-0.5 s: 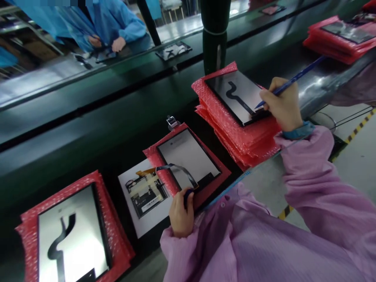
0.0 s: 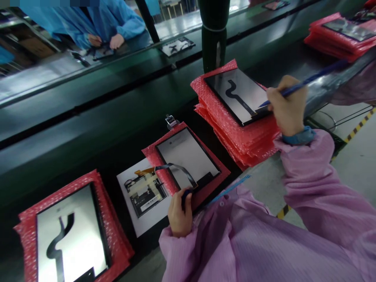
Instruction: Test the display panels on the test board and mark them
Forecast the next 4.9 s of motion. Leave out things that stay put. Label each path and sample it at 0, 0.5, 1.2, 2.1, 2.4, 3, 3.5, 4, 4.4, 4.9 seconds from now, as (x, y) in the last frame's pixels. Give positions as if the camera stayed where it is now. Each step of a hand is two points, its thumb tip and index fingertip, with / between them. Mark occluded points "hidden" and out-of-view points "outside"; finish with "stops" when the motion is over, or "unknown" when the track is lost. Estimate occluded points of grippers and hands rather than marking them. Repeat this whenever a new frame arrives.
blue marker pen: (302, 84) (224, 173) (211, 184) (207, 141) stops
blue pen cap: (186, 193) (200, 196) hidden hidden hidden hidden hidden hidden hidden hidden
display panel with black ribbon cable: (187, 161) (187, 161) (187, 161) (186, 159) (183, 159) (152, 175) (141, 179) (152, 178) (149, 172) (146, 179)
left hand: (187, 194)/(188, 190) (200, 196)/(209, 191) (196, 202)/(212, 206) (188, 192)/(183, 182) (176, 196)/(179, 184) unknown
right hand: (267, 90)/(280, 99) (207, 168)/(216, 181) (189, 193)/(190, 206) (206, 168)/(210, 153) (205, 171)/(203, 154) (164, 205)/(152, 194) (145, 222)/(133, 207) (155, 217)/(153, 204) (158, 215)/(157, 202) (146, 232)/(144, 212)

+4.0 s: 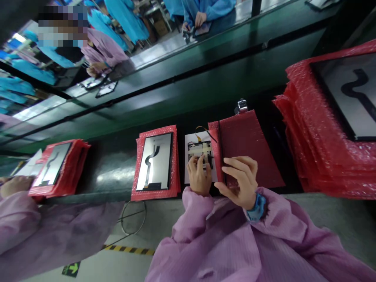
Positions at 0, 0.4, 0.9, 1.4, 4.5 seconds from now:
display panel with black ribbon cable: (221, 149) (220, 144) (215, 148) (208, 149) hidden
left hand: (206, 163)/(204, 155) (211, 166)/(211, 157) (203, 152)/(209, 144) (198, 142)/(200, 130) unknown
right hand: (215, 179)/(220, 169) (218, 179)/(222, 170) (206, 185)/(210, 171) (210, 180)/(211, 155) (193, 111)/(206, 114)

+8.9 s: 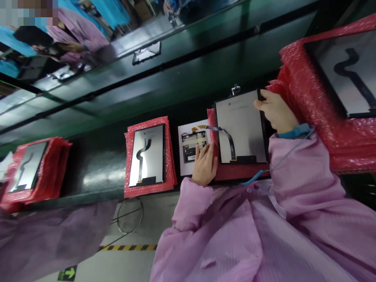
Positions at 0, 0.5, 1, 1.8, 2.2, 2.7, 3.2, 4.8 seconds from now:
display panel with black ribbon cable: (241, 129) (240, 136) (240, 136) (240, 136) (240, 136) (242, 134) (238, 134) (145, 153)
red bubble wrap sleeve: (238, 146) (238, 146) (238, 146) (238, 146) (238, 146) (240, 139) (236, 138) (145, 159)
orange flex cable: (200, 127) (200, 127) (209, 135) (209, 136) (194, 117) stops
left hand: (215, 157)/(214, 141) (216, 150)/(217, 146) (210, 136)/(211, 140) (210, 136)/(210, 140) (195, 142)/(175, 130) (239, 166)/(223, 140) (224, 153)/(221, 149) unknown
right hand: (252, 104)/(251, 103) (222, 118)/(221, 121) (215, 138)/(215, 139) (212, 138)/(213, 140) (237, 105)/(234, 105) (252, 96)/(250, 97) (263, 79)/(267, 89) unknown

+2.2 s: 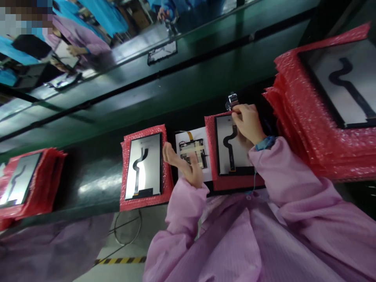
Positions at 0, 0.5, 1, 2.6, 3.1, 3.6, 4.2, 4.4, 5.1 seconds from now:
display panel with black ribbon cable: (236, 144) (240, 142) (236, 144) (142, 163) stops
display panel with black ribbon cable: (347, 82) (347, 82) (347, 82) (347, 82) outside (241, 140) (236, 145) stops
red bubble wrap sleeve: (235, 152) (238, 147) (234, 148) (142, 167) stops
red bubble wrap sleeve: (338, 89) (338, 89) (338, 89) (338, 89) (366, 93) (238, 145) (234, 149) stops
orange flex cable: (190, 136) (190, 136) (190, 136) (190, 136) (190, 136) (190, 136) (190, 136) (190, 120) (181, 123)
left hand: (192, 152)/(171, 141) (238, 174)/(221, 149) (222, 163)/(219, 157) unknown
right hand: (234, 113)/(231, 112) (249, 103)/(247, 104) (259, 88)/(263, 97) unknown

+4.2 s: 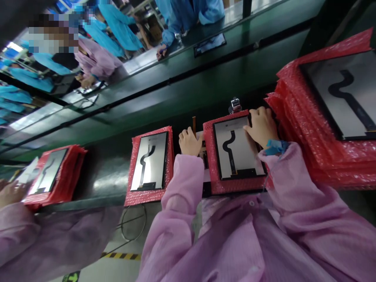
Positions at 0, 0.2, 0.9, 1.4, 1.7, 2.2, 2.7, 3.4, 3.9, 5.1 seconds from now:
orange flex cable: (194, 125) (193, 123) (187, 125) (196, 132) (202, 136) (204, 143) (205, 144) (206, 143) (207, 144) (203, 142)
left hand: (199, 135)/(194, 130) (196, 133)/(194, 127) (187, 121)/(192, 123) (200, 127)/(202, 133) (205, 135)/(207, 138) (209, 144)/(207, 149) (208, 144)/(209, 148) (211, 145)/(209, 148) (212, 146)/(210, 148) (223, 176)/(224, 169)
right hand: (242, 126)/(245, 116) (231, 136)/(230, 123) (224, 153)/(220, 135) (216, 134)/(209, 141) (212, 146)/(217, 152) (213, 145)/(214, 151) (213, 145)/(214, 151) (213, 146)/(213, 150) (213, 147)/(213, 150) (251, 174)/(253, 147)

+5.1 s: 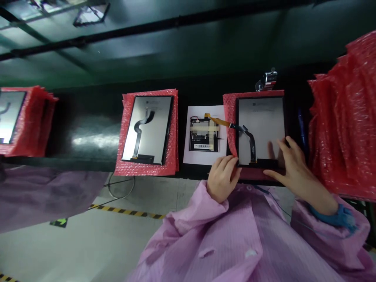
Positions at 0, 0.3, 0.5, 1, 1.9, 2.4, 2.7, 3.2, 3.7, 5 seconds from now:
display panel with black ribbon cable: (260, 132) (260, 132) (260, 132) (260, 132) (265, 127) (224, 127) (227, 119) (240, 118) (237, 118) hidden
left hand: (236, 165)/(237, 157) (223, 150)/(216, 138) (223, 150)/(217, 139) (224, 151)/(219, 140) (243, 157)/(240, 147) (214, 124)/(215, 112) (203, 120)/(213, 121) (220, 131)/(223, 125) (225, 155)/(204, 130) unknown
right hand: (264, 167)/(275, 140) (263, 167)/(275, 140) (262, 166)/(274, 141) (263, 165)/(277, 141) (291, 156)/(296, 136) (225, 168)/(223, 138) (247, 145)/(252, 120) (232, 157)/(272, 101) (235, 135)/(228, 124) (298, 184)/(302, 193)

